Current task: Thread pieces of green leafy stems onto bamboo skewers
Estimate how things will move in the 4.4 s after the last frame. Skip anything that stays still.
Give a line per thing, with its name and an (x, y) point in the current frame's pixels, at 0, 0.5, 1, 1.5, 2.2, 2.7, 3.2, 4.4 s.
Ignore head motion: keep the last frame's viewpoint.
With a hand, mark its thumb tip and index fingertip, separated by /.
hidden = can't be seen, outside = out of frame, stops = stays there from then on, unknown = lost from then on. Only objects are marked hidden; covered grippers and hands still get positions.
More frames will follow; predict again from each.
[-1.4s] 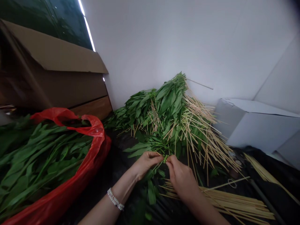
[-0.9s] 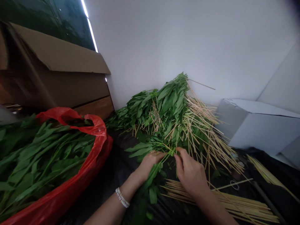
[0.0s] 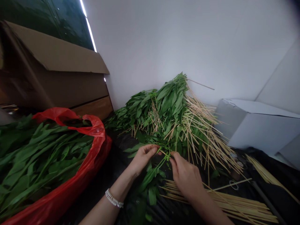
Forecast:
green leafy stem: (152, 155) (154, 156) (154, 156) (153, 157) (153, 156) (153, 156) (154, 160) (155, 168)
left hand: (160, 149)/(161, 148) (159, 149)/(160, 149) (159, 150)/(160, 149) (159, 151)/(159, 150) (159, 151)/(159, 149) (159, 151)/(158, 149) (160, 154)/(160, 153) (166, 161)/(166, 163)
right hand: (173, 159)/(170, 157) (173, 159)/(170, 158) (173, 160)/(171, 160) (172, 160)/(169, 160) (172, 160)/(170, 161) (172, 160)/(170, 160) (171, 161)/(168, 162) (170, 164)/(167, 170)

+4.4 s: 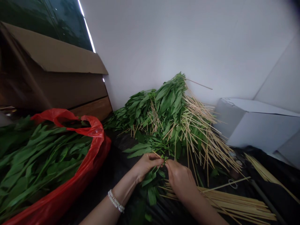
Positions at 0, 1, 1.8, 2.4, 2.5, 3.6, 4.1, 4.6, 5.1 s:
bamboo skewer with threaded greens: (164, 159) (165, 157) (165, 157) (165, 156) (165, 156) (164, 157) (164, 158) (159, 160) (143, 189)
green leafy stem: (140, 149) (142, 144) (144, 148) (147, 149) (147, 149) (148, 152) (150, 155) hidden hidden
left hand: (166, 161)/(165, 163) (140, 148)/(149, 140) (150, 145)/(153, 141) (153, 146)/(154, 142) (153, 146)/(154, 142) (155, 148)/(154, 148) (157, 150)/(157, 152) (141, 137)/(151, 142) (158, 161)/(162, 158)
right hand: (169, 164)/(167, 169) (172, 162)/(171, 167) (171, 162)/(169, 165) (171, 162)/(167, 161) (171, 162)/(167, 161) (171, 163)/(166, 161) (172, 165)/(165, 163) (167, 167)/(164, 171) (155, 195)/(155, 202)

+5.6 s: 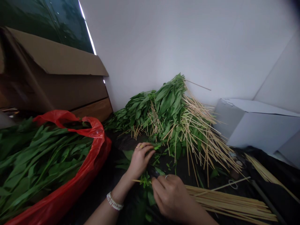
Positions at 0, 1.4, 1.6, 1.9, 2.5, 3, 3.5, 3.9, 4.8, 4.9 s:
bamboo skewer with threaded greens: (146, 182) (163, 156) (163, 156) (164, 157) (164, 158) (162, 159) (157, 161) (138, 196) (141, 190) (141, 188)
green leafy stem: (151, 148) (147, 152) (147, 152) (147, 153) (149, 156) (148, 157) hidden hidden hidden hidden
green leafy stem: hidden hidden hidden hidden hidden hidden hidden (160, 162) (159, 167) (153, 161)
left hand: (155, 151)/(156, 149) (153, 147)/(153, 145) (153, 147)/(153, 145) (153, 148)/(153, 145) (157, 150)/(155, 148) (155, 152)/(155, 151) (148, 142)/(154, 145) (164, 172)/(165, 171) (165, 173)/(164, 171) (162, 163)/(161, 162)
right hand: (157, 187)/(155, 194) (172, 164)/(168, 164) (172, 164)/(168, 164) (172, 164)/(168, 164) (172, 165)/(168, 167) (171, 166)/(165, 166) (168, 170)/(163, 169) (152, 200)/(146, 196) (154, 197)/(148, 190) (155, 195)/(148, 187)

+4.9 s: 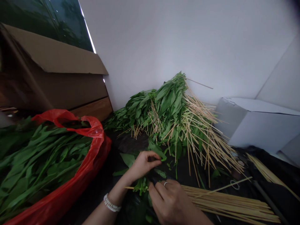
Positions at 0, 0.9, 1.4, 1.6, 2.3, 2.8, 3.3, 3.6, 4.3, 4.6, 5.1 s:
bamboo skewer with threaded greens: (141, 188) (163, 155) (164, 155) (163, 155) (163, 156) (163, 157) (162, 158) (161, 159) (134, 210) (134, 211) (148, 176)
green leafy stem: (153, 161) (147, 153) (144, 150) (146, 153) (147, 154) (149, 156) (147, 157) (149, 160) hidden hidden hidden
green leafy stem: hidden hidden hidden hidden hidden hidden hidden hidden (160, 161) (161, 168) (150, 154)
left hand: (163, 163)/(161, 162) (153, 147)/(155, 146) (151, 145)/(153, 143) (153, 146)/(157, 148) (153, 147)/(156, 150) (156, 150)/(157, 153) (154, 150)/(154, 150) (156, 154)/(155, 155) (161, 164)/(164, 163) (167, 178)/(172, 175) (156, 150)/(159, 149)
right hand: (155, 196)/(148, 187) (173, 163)/(169, 163) (173, 162)/(169, 164) (173, 162)/(169, 163) (173, 163)/(169, 163) (173, 164)/(168, 163) (171, 165)/(167, 165) (170, 166)/(166, 166) (147, 206)/(144, 204) (148, 204)/(146, 208) (161, 184)/(154, 179)

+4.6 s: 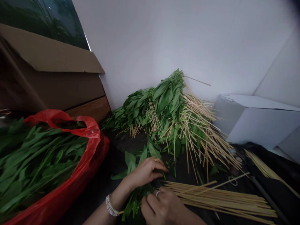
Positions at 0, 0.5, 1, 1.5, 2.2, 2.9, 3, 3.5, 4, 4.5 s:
bamboo skewer with threaded greens: (132, 211) (146, 176) (160, 154) (160, 154) (160, 154) (159, 155) (159, 155) (144, 177) (139, 189) (139, 187)
green leafy stem: (159, 167) (148, 153) (145, 152) (144, 151) (144, 152) (147, 155) (148, 155) hidden hidden hidden
left hand: (165, 177)/(170, 173) (154, 149)/(157, 148) (152, 147)/(152, 145) (150, 146)/(149, 145) (150, 146)/(151, 146) (151, 147)/(155, 149) (153, 149)/(155, 149) (145, 143)/(137, 132) (155, 161)/(154, 160) (151, 160)/(152, 159)
right hand: (147, 204)/(144, 207) (159, 183)/(152, 178) (170, 162)/(166, 161) (170, 162)/(165, 162) (170, 163)/(165, 163) (169, 163)/(164, 164) (169, 163)/(164, 164) (159, 183)/(155, 189) (154, 196)/(149, 196) (155, 196)/(151, 196)

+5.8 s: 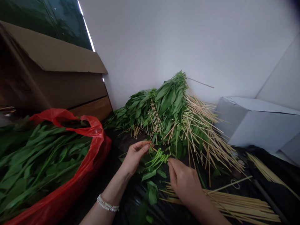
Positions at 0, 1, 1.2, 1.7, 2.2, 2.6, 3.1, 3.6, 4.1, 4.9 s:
bamboo skewer with threaded greens: (162, 156) (162, 156) (162, 156) (162, 157) (161, 157) (161, 158) (161, 158) (161, 158) (160, 158) (172, 133)
green leafy stem: (149, 149) (149, 148) (149, 149) (149, 151) (149, 152) (149, 153) (150, 155) (150, 155) (150, 156) hidden
left hand: (151, 146)/(152, 143) (151, 146)/(151, 142) (152, 147)/(152, 143) (155, 149)/(155, 145) (155, 149)/(155, 149) (155, 151)/(155, 151) (156, 153)/(155, 153) (156, 153)/(155, 154) (157, 153)/(155, 155) (144, 146)/(146, 141)
right hand: (172, 164)/(167, 164) (172, 164)/(167, 165) (172, 164)/(167, 165) (172, 165)/(168, 166) (171, 165)/(167, 165) (172, 166)/(166, 166) (172, 167)/(166, 169) (171, 167)/(166, 170) (170, 166)/(164, 169) (183, 157)/(176, 155)

